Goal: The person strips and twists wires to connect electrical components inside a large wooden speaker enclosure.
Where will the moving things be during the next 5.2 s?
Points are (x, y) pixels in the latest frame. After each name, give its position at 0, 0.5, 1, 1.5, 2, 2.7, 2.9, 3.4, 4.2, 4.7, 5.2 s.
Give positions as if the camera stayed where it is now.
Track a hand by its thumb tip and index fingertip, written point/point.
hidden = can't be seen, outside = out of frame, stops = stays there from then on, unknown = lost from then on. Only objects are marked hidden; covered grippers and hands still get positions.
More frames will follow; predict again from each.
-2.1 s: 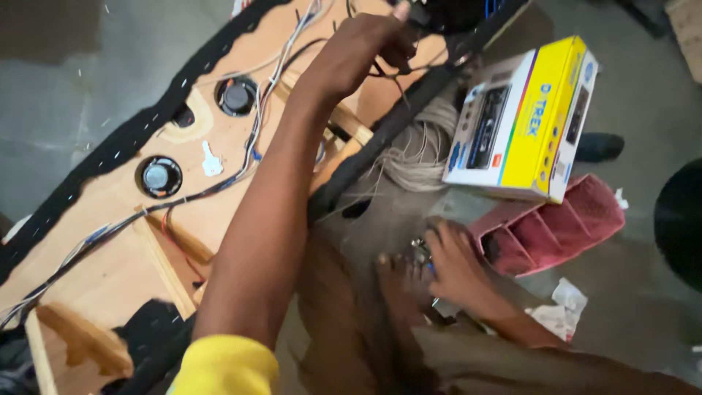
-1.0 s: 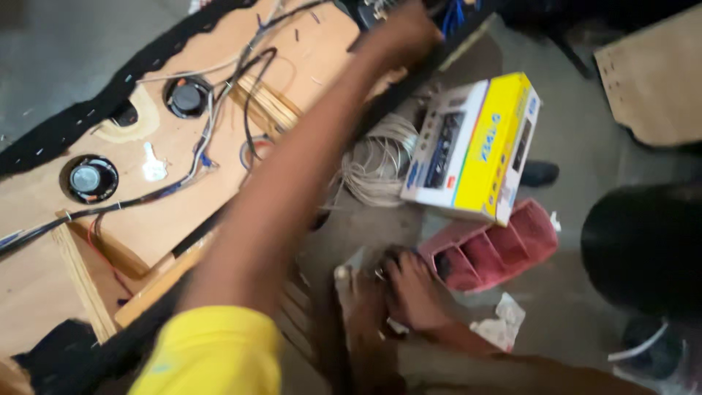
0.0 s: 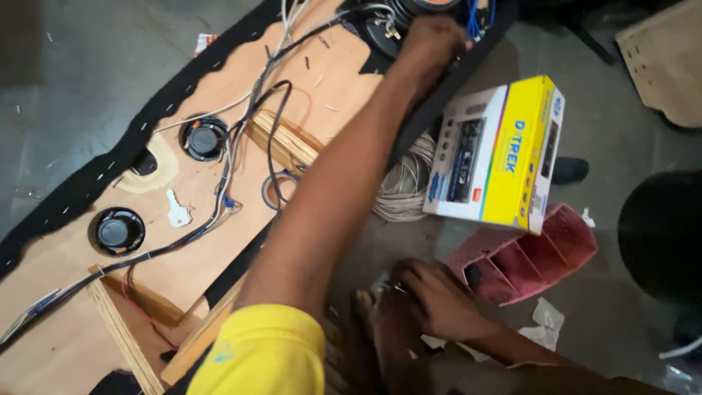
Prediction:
blue-handled wire cutters: (404, 292) (422, 309) (429, 301) (400, 266) (386, 276) (366, 290) (368, 299) (372, 288) (426, 241) (435, 11) (402, 17)
white wires: (292, 15) (292, 15) (292, 15) (292, 15) (292, 15) (292, 15) (280, 14) (283, 20) outside (372, 10) outside
thin blue wire: (474, 24) (459, 45) (458, 68) (449, 105) (415, 101) (423, 78) stops
left hand: (469, 38)/(468, 40) (382, 22)/(391, 17) (392, 98)/(390, 97) (430, 142)/(435, 134) (426, 150)/(434, 111) (273, 50)/(242, 17) (265, 39)/(251, 3) outside (367, 5)/(362, 11) outside/(356, 8) outside
right hand: (413, 308)/(401, 274) (428, 320)/(416, 285) (432, 314)/(420, 282) (395, 277)/(389, 250) (404, 301)/(390, 290) (379, 310)/(355, 276) (383, 319)/(361, 278) (388, 305)/(364, 270) (411, 235)/(416, 219) (397, 10)/(403, 6) (374, 0)/(379, 6)

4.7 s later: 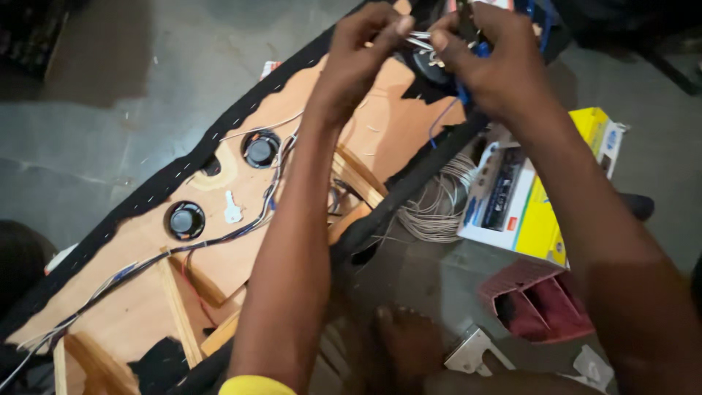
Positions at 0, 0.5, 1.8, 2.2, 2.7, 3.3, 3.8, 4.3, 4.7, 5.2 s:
blue-handled wire cutters: (474, 42) (446, 46) (405, 57) (406, 57) (406, 56) (407, 62) (405, 60) (407, 59) (432, 43) (423, 47)
white wires: (417, 39) (394, 17) (349, 23) (355, 29) (374, 28) (370, 31) (378, 32) (380, 37) (388, 39) (370, 34)
left hand: (408, 28)/(403, 37) (392, 12)/(372, 17) (365, 11)/(364, 15) (367, 12)/(366, 17) (371, 14)/(363, 26) (356, 13)/(358, 14) (361, 18)/(359, 14) (368, 19)/(368, 18) (376, 22)/(376, 30) (396, 39)/(391, 56)
right hand: (437, 41)/(444, 37) (419, 31)/(425, 35) (391, 70)/(403, 50) (392, 69)/(405, 54) (392, 65)/(405, 51) (395, 70)/(401, 54) (392, 68)/(405, 55) (394, 67)/(408, 55) (403, 42)/(408, 39) (405, 42)/(417, 31)

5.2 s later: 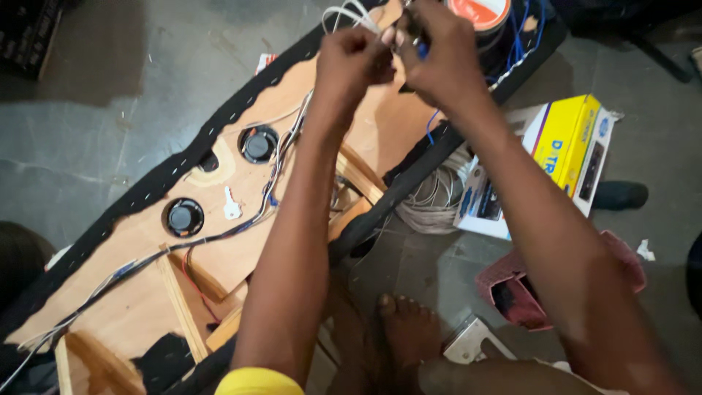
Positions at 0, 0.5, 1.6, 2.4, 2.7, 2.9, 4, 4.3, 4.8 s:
blue-handled wire cutters: (417, 37) (450, 23) (420, 35) (419, 47) (418, 41) (427, 24) (422, 36) (422, 34) (432, 33)
white wires: (360, 15) (415, 34) (386, 1) (378, 8) (386, 1) (378, 7) (394, 4) (396, 2) (382, 7)
left hand: (390, 29)/(386, 46) (381, 108)/(363, 114) (389, 11)/(390, 14) (405, 17)/(377, 29) (405, 2)/(379, 22) outside/(373, 7) (385, 4)/outside (396, 15)/(382, 9) (410, 8)/(376, 25)
right hand: (399, 32)/(410, 21) (432, 10)/outside (414, 52)/(418, 30) (416, 64)/(413, 40) (417, 52)/(409, 23) (425, 43)/(423, 26) (423, 59)/(419, 26) (424, 56)/(418, 40) (421, 60)/(426, 19)

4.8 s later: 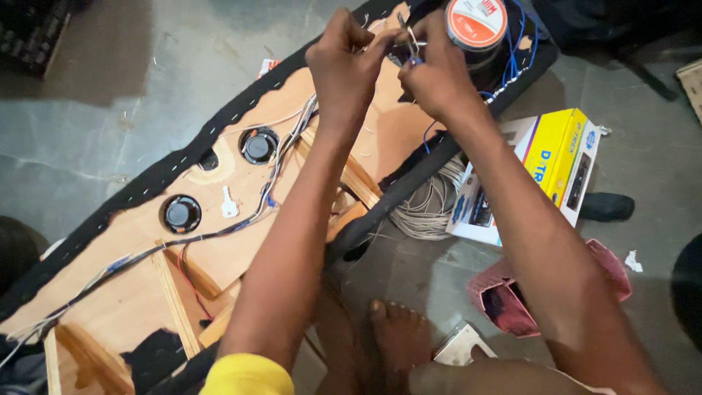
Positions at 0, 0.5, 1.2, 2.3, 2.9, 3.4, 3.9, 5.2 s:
blue-handled wire cutters: (412, 50) (381, 125) stops
white wires: (366, 24) (395, 52) (399, 31) (389, 39) (398, 36) (392, 43) stops
left hand: (392, 26)/(360, 40) (386, 29)/(377, 15) (387, 31)/(385, 24) (378, 40)/(377, 48) (386, 38)/(379, 40) (390, 41)/(385, 34) (387, 38)/(383, 31) (387, 40)/(378, 41)
right hand: (404, 75)/(409, 37) (395, 63)/(416, 0) (404, 37)/(417, 20) (398, 45)/(406, 33) (408, 38)/(407, 31) (399, 44)/(403, 54) (398, 45)/(407, 45) (407, 50)/(410, 41)

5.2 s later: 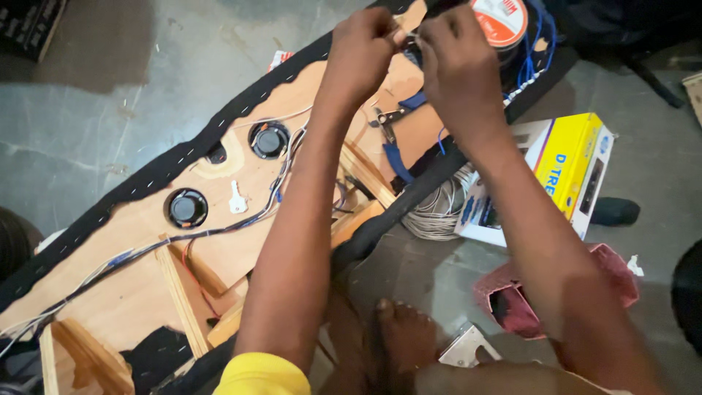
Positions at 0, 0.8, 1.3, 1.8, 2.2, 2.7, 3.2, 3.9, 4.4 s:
white wires: (409, 34) (411, 34) (418, 29) (430, 34) (420, 28) (432, 30) (394, 41) (362, 53) (368, 65)
left hand: (400, 33)/(391, 33) (406, 34)/(395, 32) (408, 30)/(396, 28) (421, 37)/(416, 28) (414, 30)/(408, 18) (420, 32)/(416, 19) (393, 2)/(396, 15) (307, 0)/(311, 6) (272, 21)/(280, 28)
right hand: (424, 44)/(428, 35) (427, 43)/(429, 41) (431, 35)/(435, 27) (442, 15)/(441, 45) (430, 33)/(433, 28) (453, 18)/(443, 35) (444, 17)/(429, 45) (408, 77)/(415, 86) (443, 50)/(446, 65)

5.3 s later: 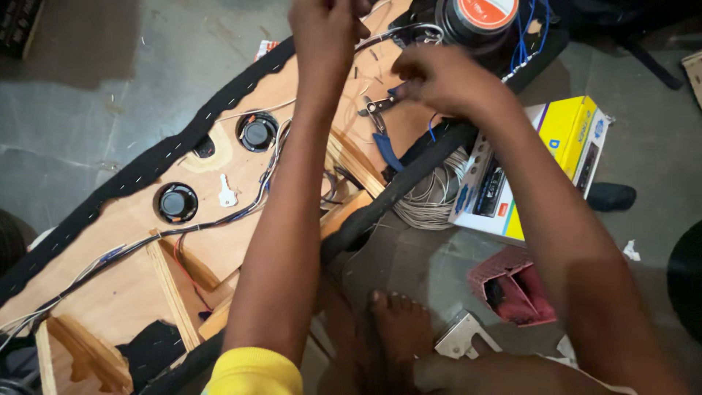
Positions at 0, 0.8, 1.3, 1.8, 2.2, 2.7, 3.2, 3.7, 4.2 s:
blue-handled wire cutters: (386, 112) (406, 76) (408, 33) (413, 31) (414, 32) (406, 36) (412, 37) (412, 38) (404, 58)
white wires: (360, 22) outside outside outside outside (375, 7) (381, 4) (389, 4) (376, 30)
left hand: outside/(362, 3) outside outside (382, 10)/outside (399, 5)/(387, 3) (394, 4)/(370, 14) outside/(380, 5) (382, 5)/(385, 13) (396, 32)/(356, 42)
right hand: (406, 85)/(398, 64) (405, 86)/(402, 50) (395, 55)/(404, 37) (402, 61)/(405, 36) (406, 59)/(405, 43) (405, 58)/(399, 26) (406, 63)/(406, 43) (410, 62)/(405, 39) (409, 67)/(397, 42)

